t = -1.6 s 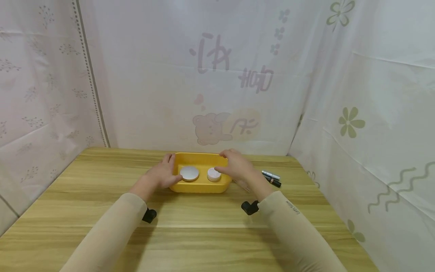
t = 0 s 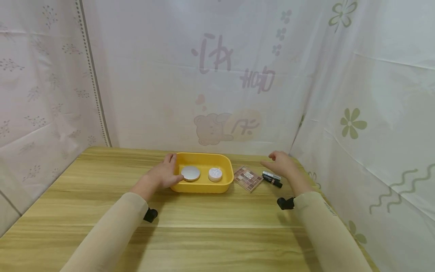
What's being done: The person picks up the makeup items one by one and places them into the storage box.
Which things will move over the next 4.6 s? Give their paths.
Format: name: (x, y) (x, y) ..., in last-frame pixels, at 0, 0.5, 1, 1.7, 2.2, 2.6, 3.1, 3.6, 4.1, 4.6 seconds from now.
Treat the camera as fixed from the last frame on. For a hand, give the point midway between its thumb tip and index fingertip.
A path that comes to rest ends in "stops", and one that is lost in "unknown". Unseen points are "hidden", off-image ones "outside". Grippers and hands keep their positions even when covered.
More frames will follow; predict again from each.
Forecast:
black lipstick tube: (273, 181) (273, 181) (273, 181) (273, 184) (274, 184) (274, 185) (273, 185) (271, 183) (266, 179) (256, 173)
right hand: (273, 160) (281, 169) (284, 180) (288, 186) (285, 188) (286, 188) (286, 189) (283, 188) (277, 183) (267, 177)

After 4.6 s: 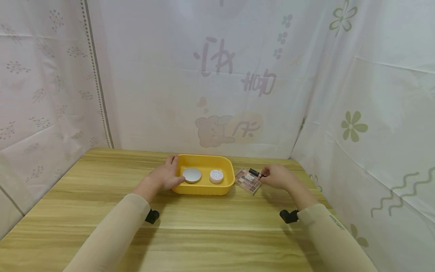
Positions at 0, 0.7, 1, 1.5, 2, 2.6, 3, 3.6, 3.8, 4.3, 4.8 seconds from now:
black lipstick tube: (258, 175) (248, 170) (244, 168) (235, 169) (226, 172) (223, 177) (219, 179) (217, 184) (215, 184) (208, 183) (208, 183)
right hand: (268, 179) (260, 175) (255, 173) (245, 174) (238, 176) (234, 179) (229, 180) (227, 181) (227, 181) (229, 180) (232, 178)

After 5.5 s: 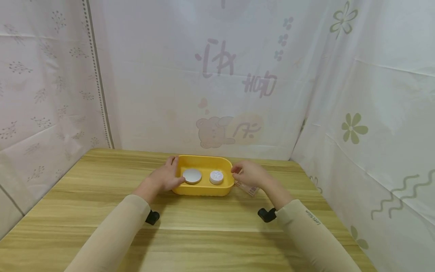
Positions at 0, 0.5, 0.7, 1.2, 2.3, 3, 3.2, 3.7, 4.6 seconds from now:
right hand: (240, 174) (251, 171) (256, 170) (266, 173) (283, 181) (281, 182) stops

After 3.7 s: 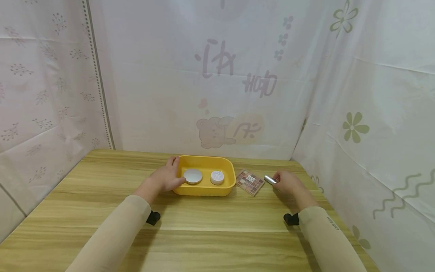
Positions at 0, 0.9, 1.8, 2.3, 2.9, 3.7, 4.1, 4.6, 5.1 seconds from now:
silver lipstick tube: (273, 181) (273, 182) (269, 172) (259, 167) (244, 162) (227, 166) (217, 171) (204, 175) (197, 178)
right hand: (282, 184) (281, 185) (276, 175) (266, 169) (252, 165) (235, 168) (225, 172) (213, 177) (205, 179)

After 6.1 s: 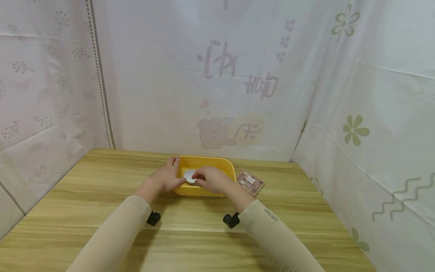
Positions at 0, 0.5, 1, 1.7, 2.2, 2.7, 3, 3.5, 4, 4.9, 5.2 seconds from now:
right hand: (202, 181) (206, 179) (218, 170) (236, 164) (250, 168) (256, 176) (255, 181) (255, 182) (256, 184) (259, 183) (260, 180)

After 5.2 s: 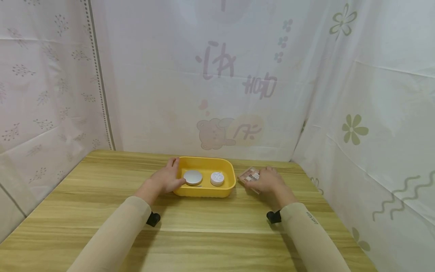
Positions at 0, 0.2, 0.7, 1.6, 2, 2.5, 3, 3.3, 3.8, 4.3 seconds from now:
square eyeshadow palette: (252, 178) (253, 176) (253, 169) (249, 164) (243, 163) (231, 163) (217, 165) (209, 168) (201, 173) (197, 175)
right hand: (260, 181) (261, 177) (263, 171) (257, 164) (251, 164) (240, 164) (225, 165) (218, 167) (211, 174) (205, 176)

